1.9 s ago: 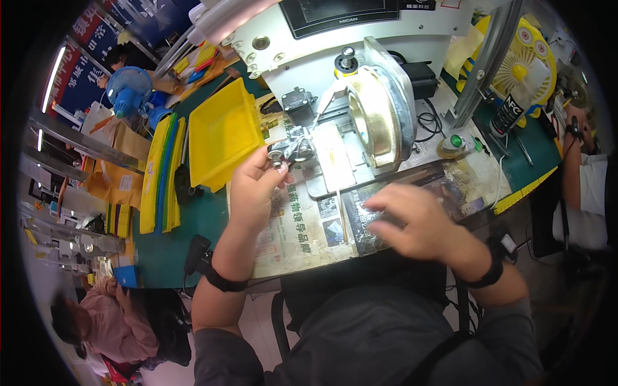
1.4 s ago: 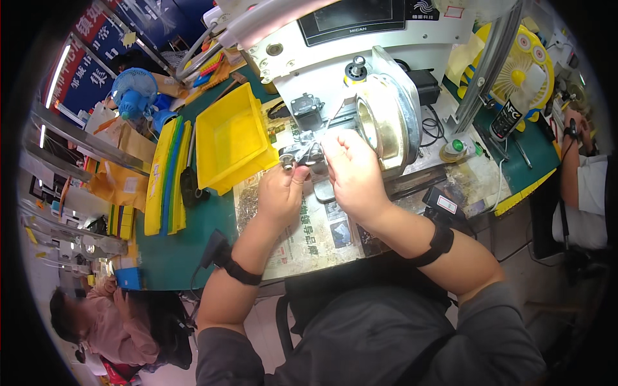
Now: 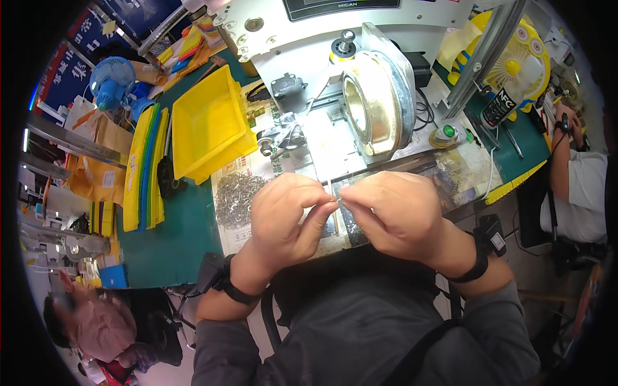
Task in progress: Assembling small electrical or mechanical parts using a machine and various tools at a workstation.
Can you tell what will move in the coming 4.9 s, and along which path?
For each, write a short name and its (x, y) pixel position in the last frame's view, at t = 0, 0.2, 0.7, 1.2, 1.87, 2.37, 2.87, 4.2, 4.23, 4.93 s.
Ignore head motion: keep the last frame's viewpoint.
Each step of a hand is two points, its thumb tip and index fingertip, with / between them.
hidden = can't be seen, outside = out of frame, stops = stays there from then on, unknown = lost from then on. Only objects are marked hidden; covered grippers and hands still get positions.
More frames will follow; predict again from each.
translucent white glue bottle: (522, 80) (522, 80) (522, 80) (566, 91) (424, 166) (417, 161) (434, 156) (548, 64) (549, 65) (552, 72)
left hand: (335, 202)/(328, 198) (334, 201)/(328, 197) (322, 201)/(316, 197) (327, 198)/(322, 195) (336, 199)/(328, 195) (336, 199)/(329, 194) (337, 199)/(328, 194) (324, 199)/(314, 199) (324, 199)/(314, 198) (320, 196)/(311, 196)
right hand: (353, 201)/(351, 192) (353, 202)/(349, 192) (513, 97)/(513, 91) (566, 87)/(562, 78) (402, 187)/(421, 141) (390, 187)/(407, 143) (407, 175)/(419, 138) (545, 54)/(546, 59) (546, 54)/(547, 59) (546, 60)/(546, 62)

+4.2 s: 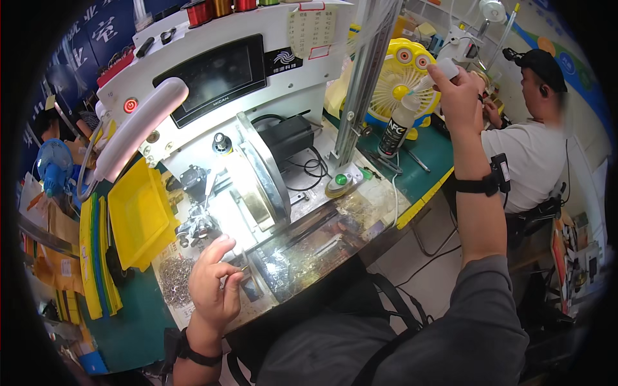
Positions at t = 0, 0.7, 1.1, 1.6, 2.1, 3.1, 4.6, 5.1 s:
translucent white glue bottle: (436, 74) (441, 79) (443, 70) (415, 99) stops
slim metal utility knife: (311, 230) (311, 230) (311, 230) (311, 230) (317, 233) (330, 233) (295, 253) (295, 254)
right hand: (431, 66)/(435, 69) (432, 71)/(435, 72) (433, 64)/(439, 67) (362, 205)/(361, 192) (340, 230)/(339, 220) (327, 238)/(319, 236) (312, 254)/(297, 250) (312, 254)/(295, 251)

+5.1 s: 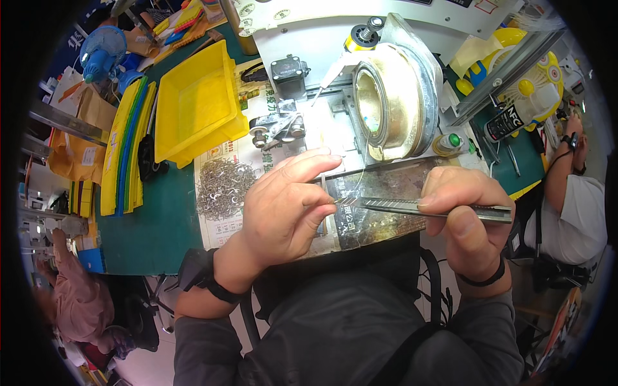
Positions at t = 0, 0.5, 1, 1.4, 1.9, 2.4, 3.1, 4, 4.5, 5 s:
slim metal utility knife: (430, 208) (443, 206) (420, 197) (424, 203) (442, 206) (410, 197) stops
small metal hook with clear line: (339, 203) (339, 203) (339, 203) (339, 206) (339, 210) (325, 206) (338, 203) (332, 202) (330, 209) hidden
right hand: (448, 216)/(426, 203) (461, 214)/(438, 203) (431, 198)/(416, 196) (432, 207)/(417, 202) (450, 208)/(438, 204) (507, 147)/(501, 131) (467, 200)/(483, 184) unknown

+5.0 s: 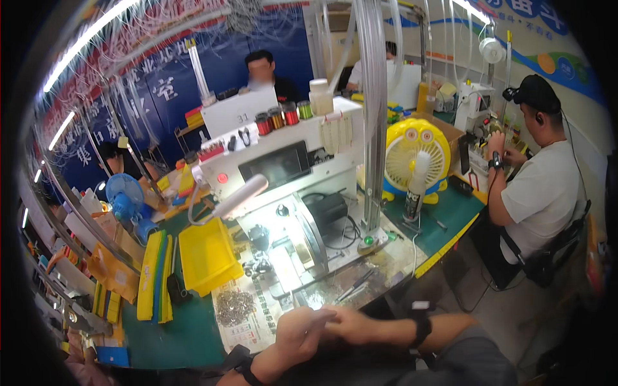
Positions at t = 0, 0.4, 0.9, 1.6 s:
left hand: (323, 321)/(329, 308) (340, 337)/(348, 331) (255, 350)/(262, 353) (300, 244)/(307, 233)
right hand: (320, 323)/(315, 322) (381, 223)/(378, 229) (364, 224)/(363, 225) (311, 239)/(305, 235)

